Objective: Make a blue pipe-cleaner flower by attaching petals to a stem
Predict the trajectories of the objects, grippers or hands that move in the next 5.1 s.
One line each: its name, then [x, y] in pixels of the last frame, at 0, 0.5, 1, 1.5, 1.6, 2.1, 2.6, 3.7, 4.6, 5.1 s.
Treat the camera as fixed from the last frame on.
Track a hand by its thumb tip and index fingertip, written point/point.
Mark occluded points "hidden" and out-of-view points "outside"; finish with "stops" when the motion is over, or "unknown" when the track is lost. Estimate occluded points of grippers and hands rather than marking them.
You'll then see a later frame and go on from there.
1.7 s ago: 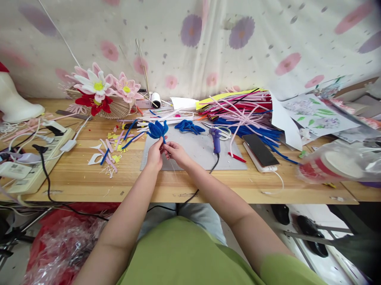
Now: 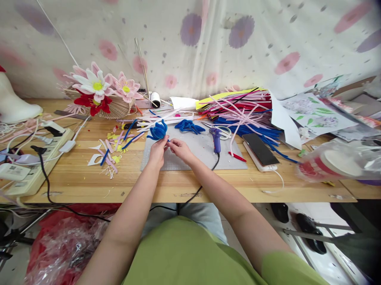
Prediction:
blue pipe-cleaner flower on a stem: [158, 131] [163, 130] [163, 134] [162, 132] [159, 130] [159, 116] [165, 137] hidden [159, 129] [164, 130]
left hand: [169, 136]/[169, 138] [169, 134]/[171, 137] [171, 140]/[174, 141] [171, 136]/[171, 139] [168, 133]/[168, 135] [161, 124]/[159, 127] [157, 135]/[160, 136] unknown
right hand: [167, 143]/[170, 148] [170, 141]/[171, 146] [172, 145]/[173, 150] [169, 145]/[169, 151] [168, 146]/[167, 152] [180, 142]/[183, 139] [190, 134]/[191, 143] [196, 133]/[198, 142] [189, 140]/[195, 142] [182, 140]/[185, 140]

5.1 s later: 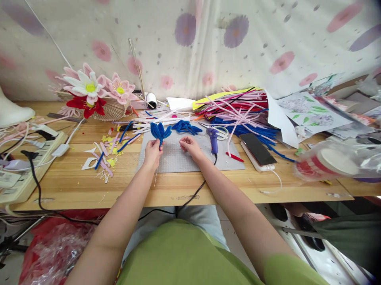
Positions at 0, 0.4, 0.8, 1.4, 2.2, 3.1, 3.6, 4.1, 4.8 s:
blue pipe-cleaner flower on a stem: [160, 132] [153, 133] [146, 133] [145, 135] [144, 133] [138, 133] stops
blue pipe-cleaner petal: hidden hidden [179, 127] [179, 132] [161, 147] [155, 146] [156, 146] stops
left hand: [159, 138]/[158, 142] [154, 139]/[153, 142] [151, 141]/[149, 140] [153, 142]/[149, 144] [161, 146]/[153, 141] stops
right hand: [178, 141]/[182, 142] [184, 137]/[184, 137] [181, 134]/[180, 132] [183, 133]/[185, 133] [166, 145]/[168, 146] [159, 141]/[164, 148] [159, 140]/[161, 147] [164, 138]/[166, 141] [206, 140]/[211, 142]

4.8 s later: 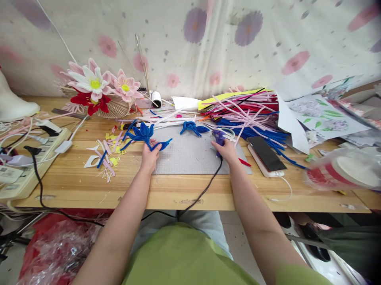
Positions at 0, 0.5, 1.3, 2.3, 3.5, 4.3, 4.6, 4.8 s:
purple hot glue gun: [218, 139] [197, 139] [192, 143] stops
right hand: [212, 141]/[217, 144] [194, 145]/[197, 147] [187, 149]/[188, 148] stops

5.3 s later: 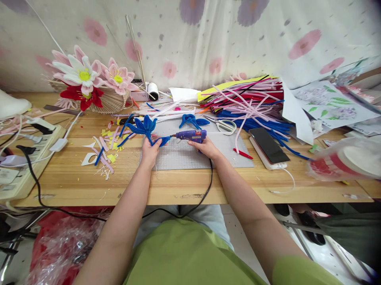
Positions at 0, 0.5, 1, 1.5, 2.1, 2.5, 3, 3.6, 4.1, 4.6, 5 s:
purple hot glue gun: [193, 135] [192, 137] [192, 136] [193, 137] [191, 138] [191, 137] [193, 137] [221, 130] [220, 133] [223, 137] [223, 137]
right hand: [187, 142]/[187, 140] [186, 142]/[187, 141] [186, 142]/[187, 141] [186, 143]/[187, 141] [185, 144]/[185, 141] [186, 144]/[186, 141] [187, 143]/[187, 140] [216, 133]/[219, 136] [217, 143]/[226, 140] [179, 144]/[177, 145] [169, 141]/[165, 140]

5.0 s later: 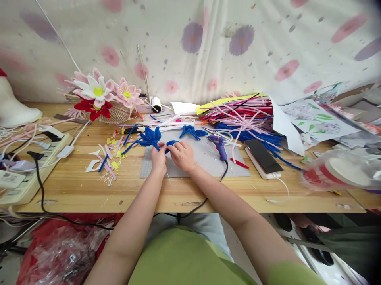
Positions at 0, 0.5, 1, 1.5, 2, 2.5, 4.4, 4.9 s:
blue pipe-cleaner flower on a stem: [151, 138] [156, 138] [162, 138] [162, 138] [165, 139] stops
blue pipe-cleaner petal: [171, 145] [196, 127] [186, 132] [179, 134] [178, 138] [177, 138] [174, 139] [172, 138]
left hand: [166, 143]/[163, 145] [156, 146]/[163, 146] [161, 144]/[167, 145] [163, 144]/[170, 144] [166, 146]/[173, 145] [164, 145]/[172, 146] [174, 144]/[174, 148] [171, 145]/[174, 149]
right hand: [170, 150]/[167, 149] [195, 132]/[198, 133] [185, 137]/[189, 136] [178, 139]/[181, 137] [178, 142]/[180, 139] [175, 142]/[177, 141] [174, 143]/[175, 144] [171, 142]/[173, 143]

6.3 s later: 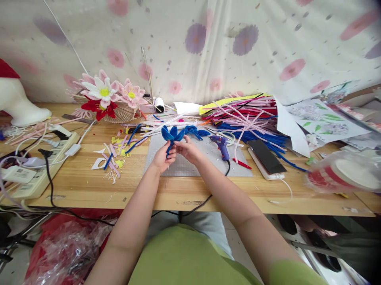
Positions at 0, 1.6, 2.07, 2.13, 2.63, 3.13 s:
right hand: [174, 143]/[179, 137] [180, 138]/[185, 127] [174, 143]/[174, 141] [174, 144]/[175, 142] [174, 148]/[173, 146] [173, 150]/[176, 144]

